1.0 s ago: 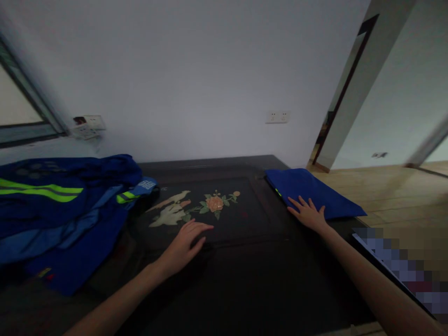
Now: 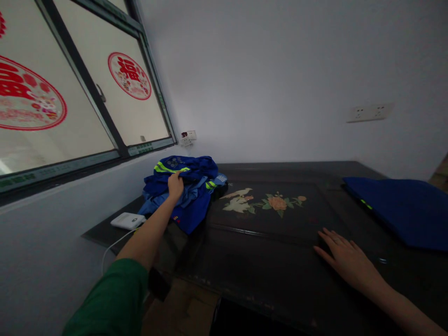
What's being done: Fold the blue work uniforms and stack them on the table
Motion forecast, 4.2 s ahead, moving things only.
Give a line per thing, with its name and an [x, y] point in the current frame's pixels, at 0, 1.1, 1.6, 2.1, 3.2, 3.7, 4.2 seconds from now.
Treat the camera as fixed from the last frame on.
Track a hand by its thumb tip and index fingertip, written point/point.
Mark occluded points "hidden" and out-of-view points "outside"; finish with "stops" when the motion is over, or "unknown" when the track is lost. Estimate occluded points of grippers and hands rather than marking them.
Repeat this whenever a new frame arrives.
dark blue work shirt with reflective stripes: [182, 171] [294, 239] [284, 231] [276, 230] [278, 265] [277, 268] [278, 274]
left hand: [180, 178]/[184, 172] [251, 236]/[260, 224] [239, 230]/[239, 225] [222, 217]/[223, 217] [212, 226]/[210, 231] [222, 225]/[223, 222] [244, 236]/[255, 228]

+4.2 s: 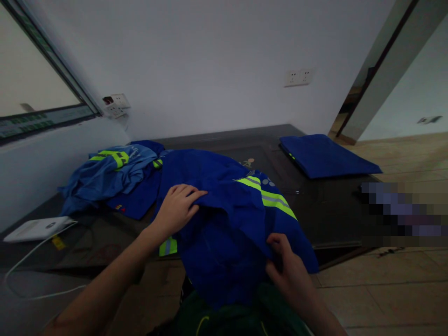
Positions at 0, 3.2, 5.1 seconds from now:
left hand: [195, 203]/[205, 193] [202, 177]/[197, 182] unknown
right hand: [269, 260]/[265, 243] [265, 168]/[264, 169] unknown

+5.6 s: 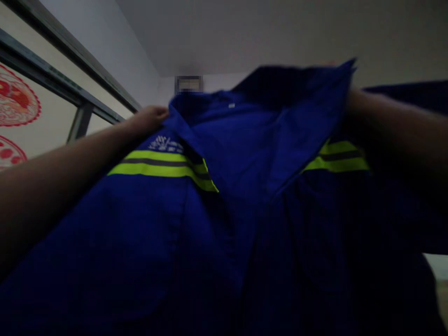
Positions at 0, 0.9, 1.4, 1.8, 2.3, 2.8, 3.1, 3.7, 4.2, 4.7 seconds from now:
dark blue work shirt with reflective stripes: [234, 224] outside outside outside outside outside outside outside outside outside
right hand: [281, 105]/[274, 112] [255, 267]/[250, 266] [243, 281]/[239, 278] [239, 275]/[239, 273] [233, 271]/[235, 273] [234, 274]/[235, 275] [233, 275]/[233, 274] [232, 276]/[233, 274] [259, 268]/[256, 261] [357, 315]/[354, 302]

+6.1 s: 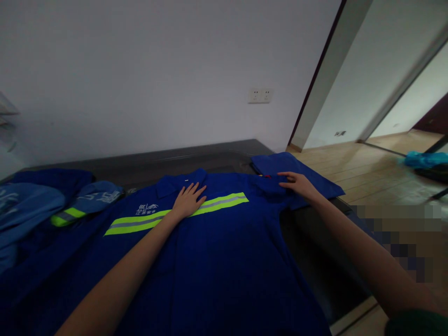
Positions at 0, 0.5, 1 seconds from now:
right hand: [280, 183]/[278, 174] [291, 180]/[290, 179] [286, 201]/[289, 198]

